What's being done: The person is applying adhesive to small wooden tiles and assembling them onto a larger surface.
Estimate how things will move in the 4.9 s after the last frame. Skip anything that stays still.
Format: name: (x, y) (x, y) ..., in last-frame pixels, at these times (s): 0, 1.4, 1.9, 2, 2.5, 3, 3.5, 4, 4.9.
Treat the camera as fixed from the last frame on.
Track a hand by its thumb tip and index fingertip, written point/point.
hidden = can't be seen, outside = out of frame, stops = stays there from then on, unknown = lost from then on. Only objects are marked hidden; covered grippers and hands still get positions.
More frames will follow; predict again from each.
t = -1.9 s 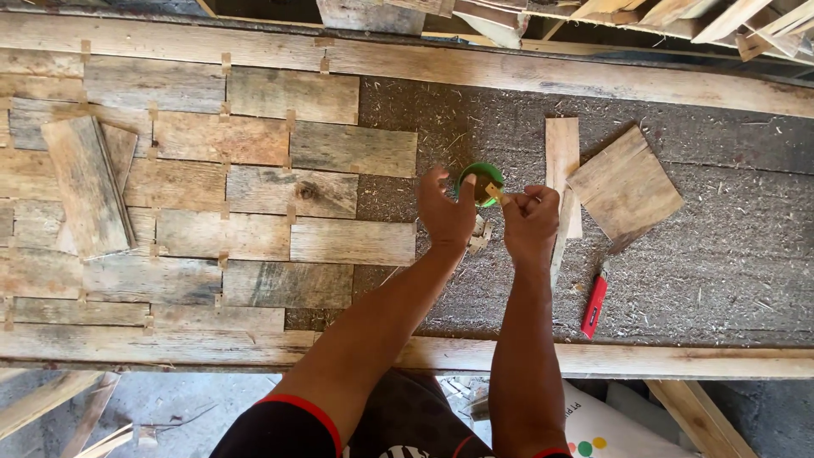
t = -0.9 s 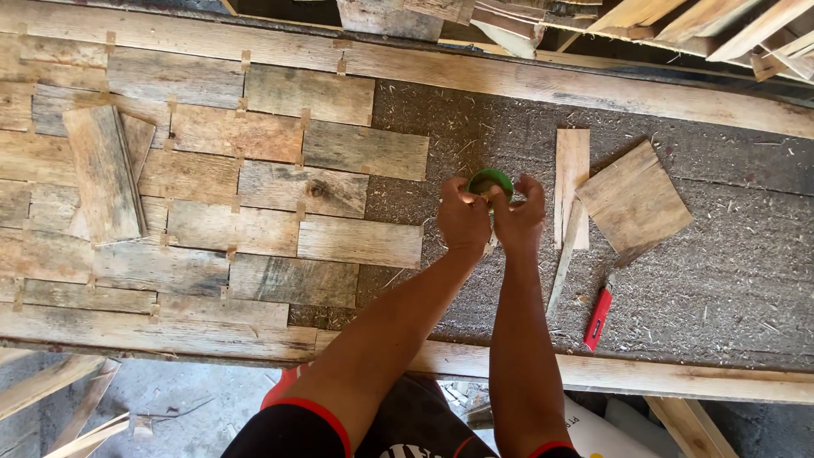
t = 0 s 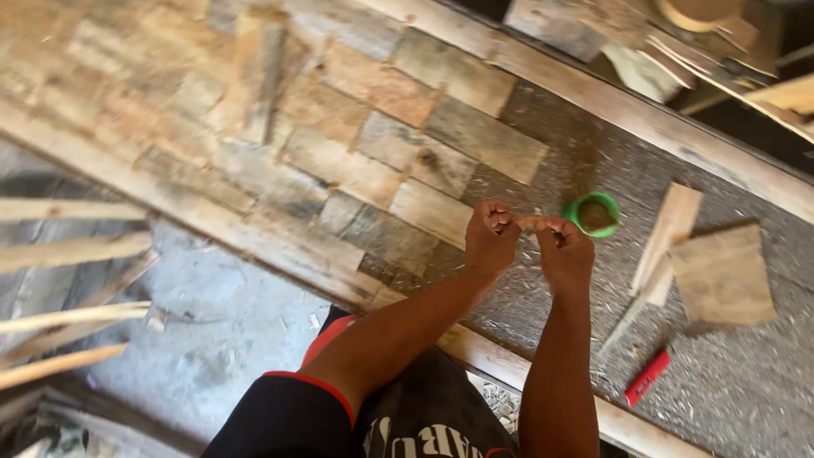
small brown tape strip: (529, 224) (264, 201) (256, 204) (256, 203) (255, 206) (252, 209) (251, 203) (247, 204) (242, 208)
left hand: (521, 221)/(507, 209) (249, 224)/(233, 195) (245, 225)/(229, 195) (246, 228)/(231, 196) (246, 231)/(234, 199) (249, 238)/(244, 204) (246, 240)/(239, 201) (245, 239)/(236, 201) (248, 238)/(224, 196)
right hand: (542, 223)/(543, 221) (263, 197)/(272, 196) (264, 198)/(272, 197) (264, 198)/(272, 198) (264, 197)/(272, 198) (261, 198)/(266, 199) (261, 190)/(267, 186) (254, 192)/(265, 189) (240, 203)/(260, 182)

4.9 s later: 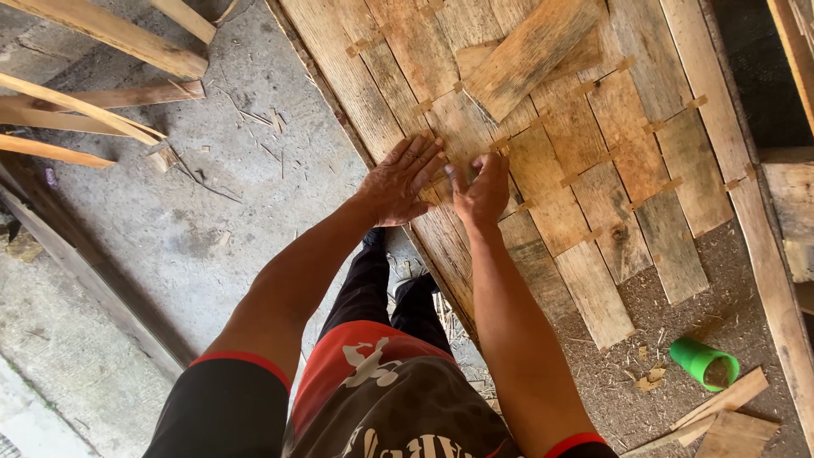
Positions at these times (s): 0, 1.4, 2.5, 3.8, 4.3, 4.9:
thin narrow wood strip: (670, 438) (670, 438) (670, 438) (670, 438) (670, 438) outside
left hand: (438, 210)/(444, 153) (430, 199)/(420, 143) (378, 212)/(370, 188) (376, 335)/(348, 325) (432, 387)/(408, 371) (449, 383)/(434, 360)
right hand: (445, 166)/(478, 163) (498, 237)/(510, 235) (467, 408)/(460, 404) (513, 445)/(514, 436) (610, 446)/(626, 449) (625, 454)/(631, 450)

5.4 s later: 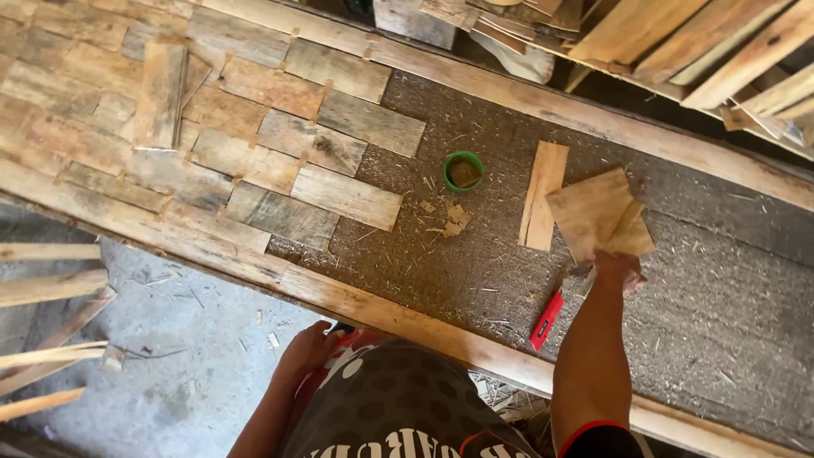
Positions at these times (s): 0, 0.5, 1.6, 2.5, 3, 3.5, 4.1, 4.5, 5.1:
square wood veneer sheet: (598, 215) (597, 227) (624, 239) (654, 228) stops
light rectangular veneer slat: (543, 195) (543, 195) (543, 195) (545, 198) (664, 270) (675, 280) stops
thin narrow wood strip: (610, 244) (607, 258) (653, 268) (669, 298) stops
left hand: (340, 334)/(330, 331) (342, 334)/(335, 333) (336, 328)/(334, 326) (331, 328)/(322, 324) (309, 345)/(315, 356) (264, 286)/(267, 288) (174, 149)/(164, 133) (195, 144)/(157, 118) (195, 149)/(156, 125)
right hand: (591, 252)/(608, 258) (596, 238)/(615, 246) (684, 277)/(707, 300) (625, 254)/(649, 272) (638, 274)/(670, 297) (485, 295)/(497, 280) (420, 321)/(435, 305) (409, 313)/(423, 297) (414, 309)/(428, 293)

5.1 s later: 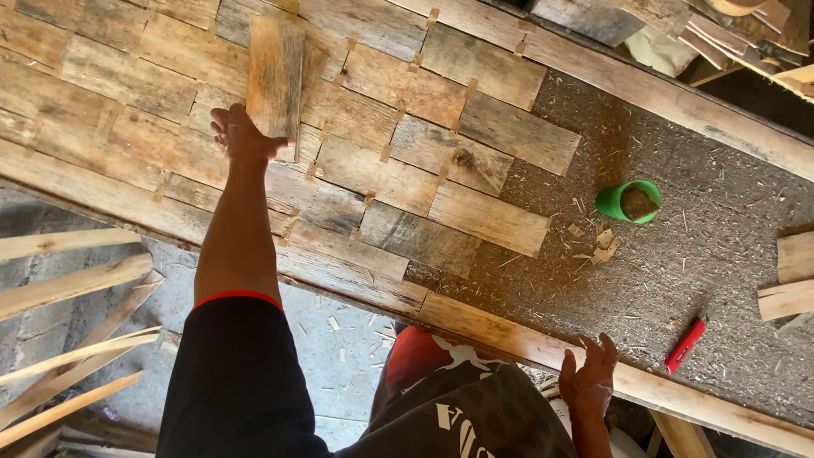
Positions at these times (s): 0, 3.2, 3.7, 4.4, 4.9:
red utility knife: (687, 343) hidden hidden (586, 326) (458, 262)
stack of weathered wooden tiles: (275, 87) (275, 96) (290, 93) (216, 93) (231, 88)
left hand: (288, 140)/(241, 108) (288, 160)/(240, 135) (298, 154)/(254, 135) (203, 135)/(171, 121) (308, 281)/(293, 267)

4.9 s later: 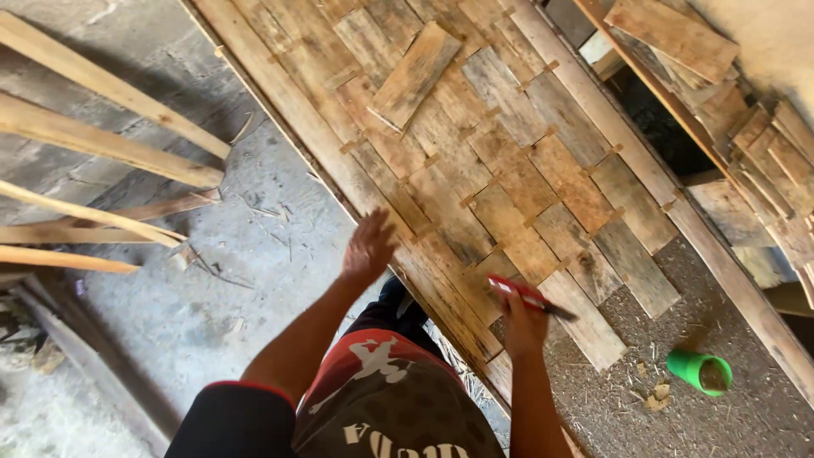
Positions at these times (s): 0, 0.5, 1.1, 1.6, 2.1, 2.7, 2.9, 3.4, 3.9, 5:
red utility knife: (525, 296) (451, 183) (444, 166) (445, 167) (447, 164) (438, 166) (442, 165) (437, 164) (434, 161) (396, 128)
left hand: (394, 242)/(392, 223) (420, 249)/(407, 207) (416, 231)/(407, 191) (411, 234)/(405, 193) (412, 235)/(403, 192) (411, 234)/(402, 190) (410, 234)/(402, 191) (409, 234)/(401, 191) (408, 234)/(400, 192) (404, 226)/(391, 192)
right hand: (512, 291)/(513, 284) (446, 179)/(448, 181) (442, 163)/(444, 164) (444, 165)/(450, 167) (445, 161)/(451, 166) (438, 162)/(443, 166) (439, 162)/(442, 166) (433, 163)/(437, 166) (429, 160)/(435, 164) (389, 126)/(399, 130)

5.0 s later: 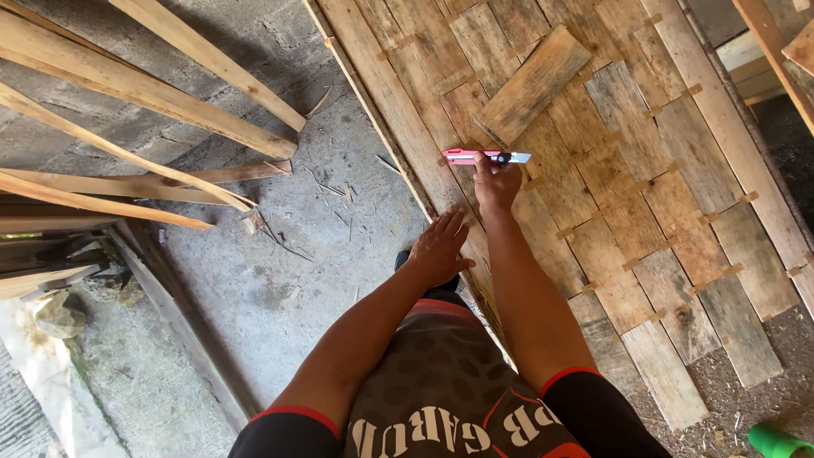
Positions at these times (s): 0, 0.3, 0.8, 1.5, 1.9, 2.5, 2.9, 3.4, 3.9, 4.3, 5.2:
red utility knife: (483, 156) (482, 156) (505, 152) (508, 145) (508, 150) (595, 308) (648, 451) outside outside outside outside
small brown tape strip: hidden hidden hidden hidden hidden hidden hidden hidden hidden outside (761, 448)
left hand: (474, 266)/(466, 226) (472, 267)/(465, 224) (470, 270)/(465, 225) (467, 270)/(461, 223) (466, 271)/(461, 225) (475, 266)/(477, 224) (495, 278)/(502, 240) (542, 314)/(538, 276) (637, 408)/(650, 375) outside/(710, 433) outside/(727, 404)
right hand: (476, 153)/(486, 159) (476, 153)/(483, 160) (496, 147)/(504, 155) (502, 140)/(507, 150) (506, 145)/(513, 150) (591, 297)/(593, 296) (643, 431)/(636, 439) outside outside outside outside

